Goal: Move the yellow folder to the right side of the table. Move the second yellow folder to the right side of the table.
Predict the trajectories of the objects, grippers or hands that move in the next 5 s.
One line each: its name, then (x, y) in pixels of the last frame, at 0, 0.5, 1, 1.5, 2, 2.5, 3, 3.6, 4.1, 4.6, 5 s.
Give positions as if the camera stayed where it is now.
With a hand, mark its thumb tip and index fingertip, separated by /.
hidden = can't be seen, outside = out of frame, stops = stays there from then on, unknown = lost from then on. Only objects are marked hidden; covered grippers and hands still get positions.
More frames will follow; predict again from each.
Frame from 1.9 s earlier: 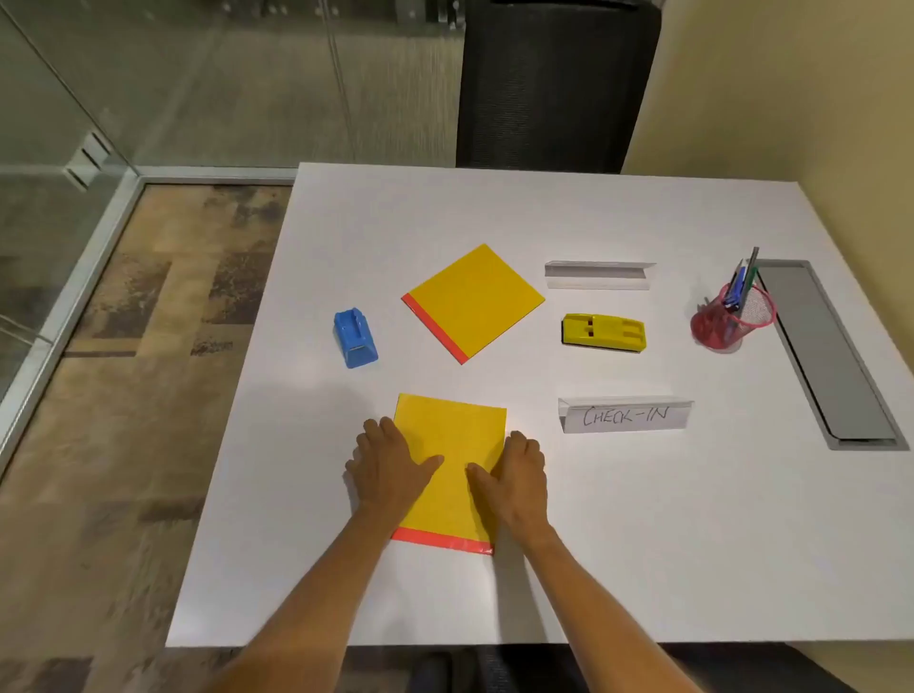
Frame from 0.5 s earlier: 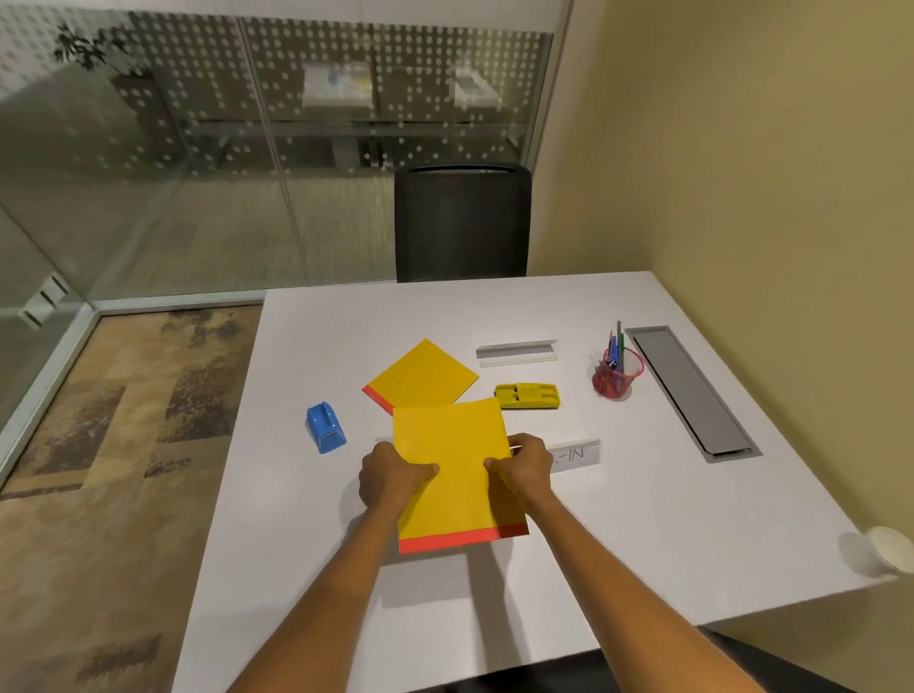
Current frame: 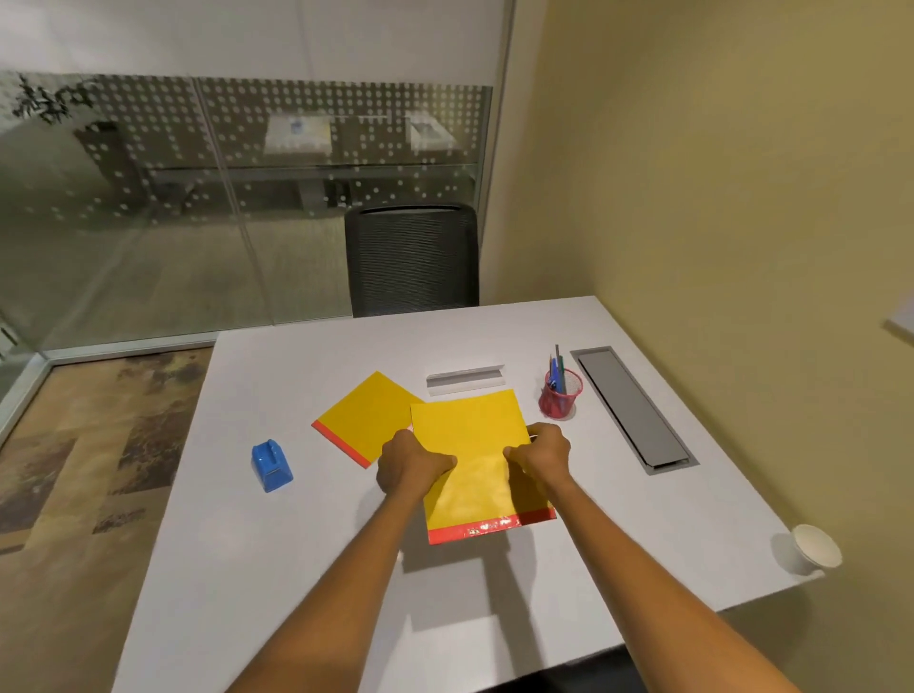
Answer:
yellow folder with red spine: (478, 463) (640, 447) (697, 472) (694, 493) (694, 497) (695, 496) (706, 484) stops
left hand: (467, 457)/(428, 451) (636, 443)/(618, 431) (689, 463)/(694, 454) (707, 482)/(686, 476) (706, 471)/(683, 478) (703, 468)/(672, 470) (719, 414)/(673, 388) (636, 393)/(591, 371) (494, 411)/(451, 387) (401, 424)/(360, 402) (370, 434)/(331, 407)
right hand: (510, 451)/(523, 442) (691, 436)/(698, 431) (740, 460)/(747, 449) (729, 479)/(739, 475) (725, 468)/(739, 473) (728, 464)/(748, 460) (732, 408)/(739, 392) (650, 390)/(663, 360) (509, 414)/(537, 376) (430, 421)/(460, 377) (398, 425)/(426, 384)

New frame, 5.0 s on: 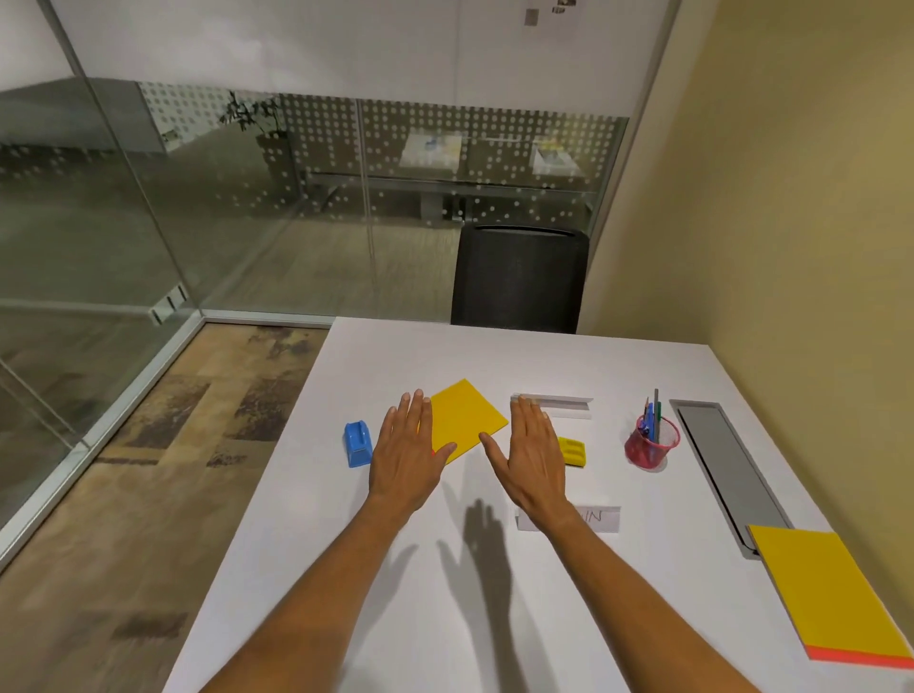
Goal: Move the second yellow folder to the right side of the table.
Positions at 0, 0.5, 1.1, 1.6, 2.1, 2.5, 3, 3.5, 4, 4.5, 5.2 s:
yellow folder with red spine: (457, 419) (457, 419) (457, 419) (454, 431) (447, 444) (456, 441) (485, 445) (546, 466) (662, 490) (830, 535) (837, 587)
left hand: (455, 436)/(423, 403) (421, 411)/(404, 398) (429, 421)/(421, 394) (435, 421)/(414, 403) (428, 431)/(411, 423) (427, 437)/(421, 422) (459, 441)/(444, 437) (514, 460)/(498, 458) (634, 487)/(624, 486) (778, 529)/(786, 530) (795, 591)/(788, 590)
right hand: (482, 433)/(515, 400) (435, 414)/(467, 400) (439, 427)/(467, 418) (438, 437)/(468, 424) (442, 458)/(472, 430) (475, 437)/(500, 442) (521, 445)/(529, 436) (590, 467)/(597, 457) (722, 496)/(727, 488) (873, 530)/(891, 537) (896, 600)/(897, 600)

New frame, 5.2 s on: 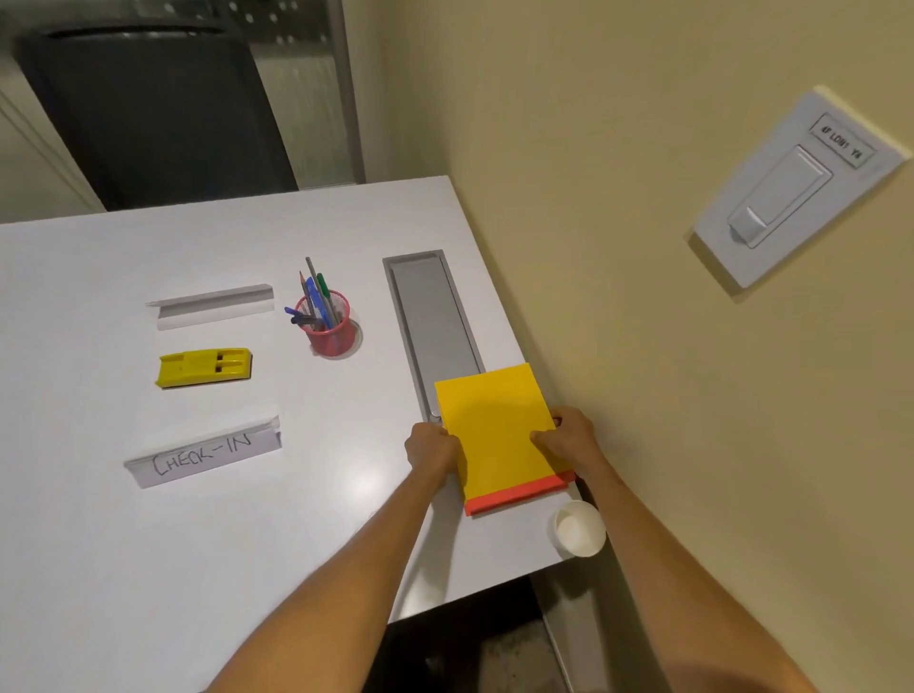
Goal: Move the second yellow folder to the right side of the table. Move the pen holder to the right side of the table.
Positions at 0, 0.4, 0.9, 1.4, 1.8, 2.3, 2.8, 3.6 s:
red mesh pen holder with pens: (327, 326) (327, 326) (327, 326) (327, 326) (327, 326) (327, 326) (328, 321) (479, 326)
left hand: (454, 456)/(453, 454) (452, 456)/(453, 454) (455, 460)/(453, 459) (433, 435)/(415, 422) (379, 447)/(347, 419) (374, 443)/(342, 406) stops
right hand: (537, 439)/(543, 435) (532, 439)/(542, 437) (522, 439)/(538, 443) (504, 423)/(538, 405) (401, 398)/(430, 363) (328, 369)/(363, 328) (299, 344)/(337, 308) (450, 333)/(487, 309)

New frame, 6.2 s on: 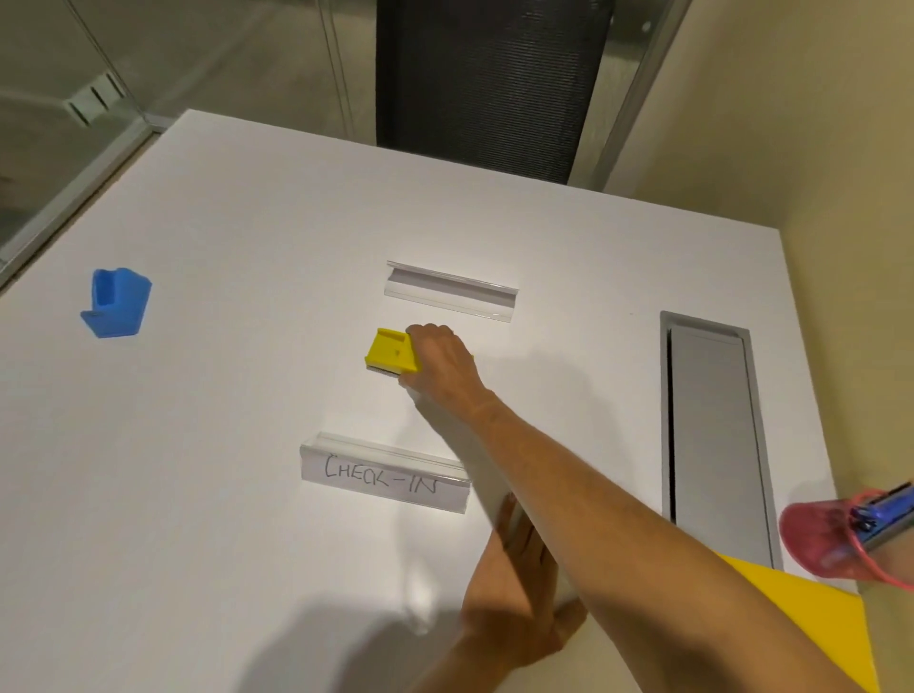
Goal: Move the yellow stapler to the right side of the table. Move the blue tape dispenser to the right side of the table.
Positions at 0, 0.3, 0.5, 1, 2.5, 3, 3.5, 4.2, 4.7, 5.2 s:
yellow stapler: (408, 354) (538, 336) (650, 363) (763, 443) (768, 465) stops
right hand: (409, 379)/(419, 341) (539, 362)/(539, 313) (657, 389)/(652, 343) (754, 461)/(758, 410) (751, 484)/(757, 414) (676, 466)/(716, 403) (534, 457)/(611, 379) outside/(91, 308) outside/(63, 291) (36, 320)/(99, 306)

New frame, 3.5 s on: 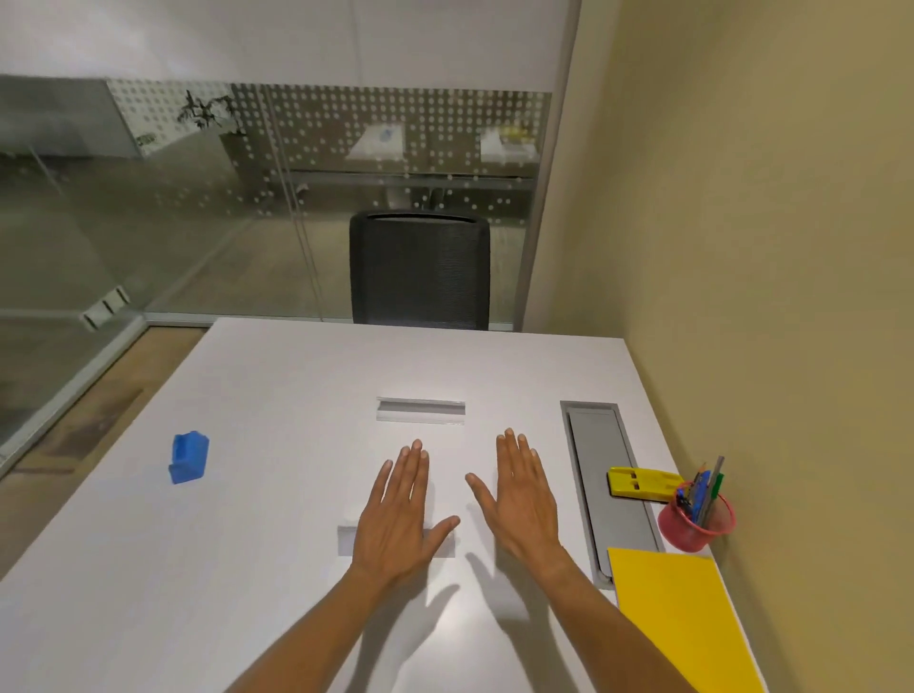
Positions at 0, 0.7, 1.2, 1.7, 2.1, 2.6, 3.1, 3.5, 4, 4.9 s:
blue tape dispenser: (188, 456) (188, 456) (188, 456) (182, 455) (194, 454) (194, 453) (243, 429) (333, 423) (496, 433) (640, 439)
left hand: (455, 515)/(420, 459) (177, 540)/(160, 495) (148, 557)/(138, 522) (157, 569)/(141, 535) (158, 569)/(144, 536) (159, 568)/(144, 535) (156, 568)/(137, 531) (248, 528)/(224, 482) (468, 539)/(434, 491) (553, 590)/(516, 538)
right hand: (472, 474)/(503, 433) (174, 491)/(227, 446) (113, 483)/(175, 448) (139, 475)/(180, 459) (156, 470)/(192, 462) (167, 470)/(190, 463) (227, 449)/(246, 444) (327, 445)/(343, 440) (498, 454)/(511, 436) (662, 450)/(655, 431)

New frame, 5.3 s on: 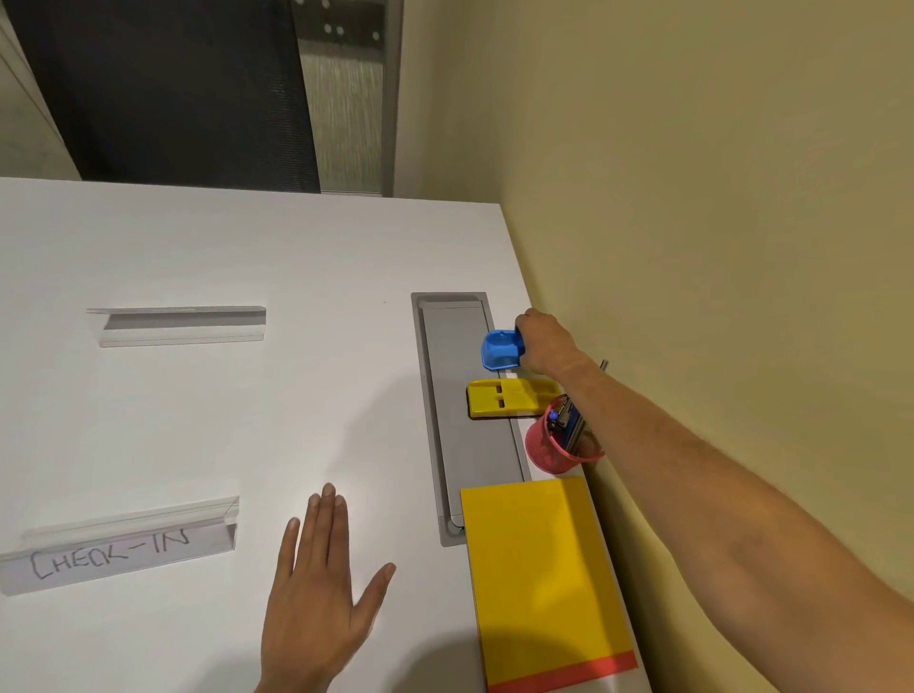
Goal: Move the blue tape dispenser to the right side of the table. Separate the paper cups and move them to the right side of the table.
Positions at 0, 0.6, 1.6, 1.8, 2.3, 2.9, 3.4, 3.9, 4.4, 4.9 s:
white paper cup: hidden hidden hidden outside outside outside outside (559, 655) outside outside
left hand: (385, 566)/(337, 502) (386, 565)/(338, 501) (385, 569)/(336, 503) (386, 569)/(335, 505) (417, 592)/(356, 515) outside/(401, 598) outside/(377, 655) outside/(275, 682) outside outside
right hand: (529, 356)/(522, 334) (528, 367)/(525, 341) (531, 355)/(526, 311) (510, 342)/(516, 290) (461, 531)/(495, 465) outside/(619, 641) outside outside/(592, 674) outside outside

